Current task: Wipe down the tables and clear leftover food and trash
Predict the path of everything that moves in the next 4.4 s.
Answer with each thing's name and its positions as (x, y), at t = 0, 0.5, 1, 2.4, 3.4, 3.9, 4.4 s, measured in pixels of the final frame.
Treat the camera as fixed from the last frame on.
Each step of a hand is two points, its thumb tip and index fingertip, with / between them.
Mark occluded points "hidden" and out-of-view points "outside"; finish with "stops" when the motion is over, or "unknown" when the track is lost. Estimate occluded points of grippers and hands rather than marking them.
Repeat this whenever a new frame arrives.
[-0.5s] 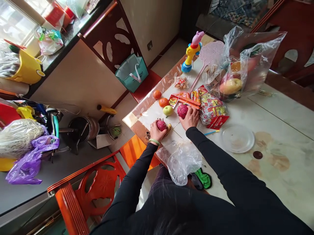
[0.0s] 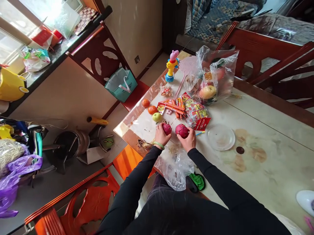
thin crumpled plastic bag: (175, 166) (175, 166) (175, 166) (175, 166) (175, 166) (175, 166) (177, 157)
round clear plastic lid: (221, 138) (221, 138) (221, 138) (222, 160) outside hidden hidden
left hand: (169, 134)/(164, 124) (173, 134)/(170, 121) (175, 139)/(172, 124) (207, 156)/(204, 151) (184, 161)/(181, 149) (169, 170)/(166, 149) (172, 158)/(174, 159)
right hand: (178, 134)/(185, 127) (178, 137)/(186, 129) (204, 107)/(212, 100) (233, 164)/(231, 164) outside unknown

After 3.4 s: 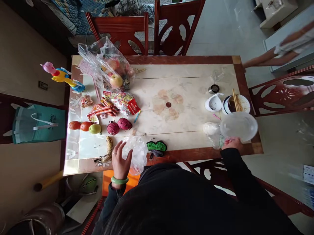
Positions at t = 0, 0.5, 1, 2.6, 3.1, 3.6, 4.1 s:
thin crumpled plastic bag: (135, 153) (135, 153) (128, 151) (128, 156) stops
round clear plastic lid: (239, 127) hidden hidden hidden (231, 138) stops
large clear bag of fruit: (110, 67) (110, 67) (110, 67) hidden hidden (172, 122) (165, 121)
left hand: (131, 150)/(126, 143) (138, 162)/(124, 150) (126, 154)/(129, 154) (142, 157)/(133, 147) (127, 141)/(124, 133) (155, 109)/(153, 107) (148, 132)/(144, 134)

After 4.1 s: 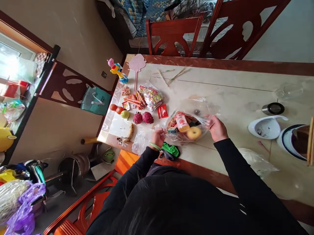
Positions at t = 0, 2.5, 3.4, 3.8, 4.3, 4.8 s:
round dragon fruit: (148, 117) (147, 119) (178, 127) (175, 118) (172, 118) (172, 118)
left hand: (166, 130)/(161, 131) (150, 124)/(152, 114) (184, 125)/(182, 120) (179, 126)/(182, 115) (151, 117)/(150, 109) (143, 117)/(139, 109)
right hand: (212, 112)/(205, 117) (186, 128)/(188, 116) (170, 144)/(165, 142) (195, 117)/(198, 107) unknown

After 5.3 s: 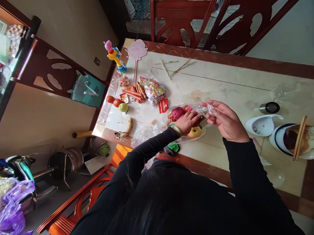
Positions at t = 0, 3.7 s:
spiky dragon fruit: (192, 118) (179, 114)
bunch of red sausage sticks: (135, 93) (188, 124)
left hand: (192, 125)/(201, 114) (184, 132)/(190, 117)
right hand: (208, 109)/(207, 102) (212, 102)/(206, 101)

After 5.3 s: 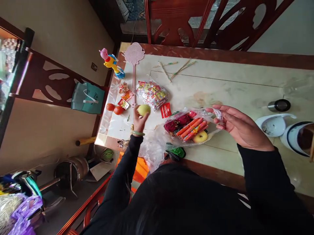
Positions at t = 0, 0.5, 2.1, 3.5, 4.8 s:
large clear bag of fruit: (190, 127) (195, 130) (188, 120) (192, 129) (190, 134)
colorful bag of snack packets: (153, 94) (153, 94) hidden (184, 146) (184, 146)
right hand: (220, 113)/(213, 108) (216, 115)/(207, 109) (213, 117)/(206, 108) (204, 116)/(207, 117) (194, 131)/(196, 132)

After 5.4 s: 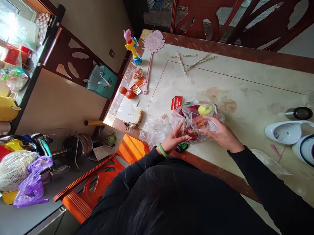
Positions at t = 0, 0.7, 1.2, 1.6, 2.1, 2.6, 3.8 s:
flat red packet: (177, 102) (177, 102) (177, 102) (177, 102) (177, 102) (177, 102) (187, 95)
left hand: (191, 138)/(188, 119) (166, 110)/(167, 111) (163, 119)/(164, 117) (157, 107)/(154, 104) (152, 120)/(147, 126) (156, 125)/(154, 128) (158, 131)/(157, 131)
right hand: (198, 128)/(201, 116) (193, 126)/(192, 123) (195, 127)/(192, 122) (197, 127)/(195, 121) (204, 125)/(202, 119) (216, 108)/(222, 94) (194, 95)/(198, 95)

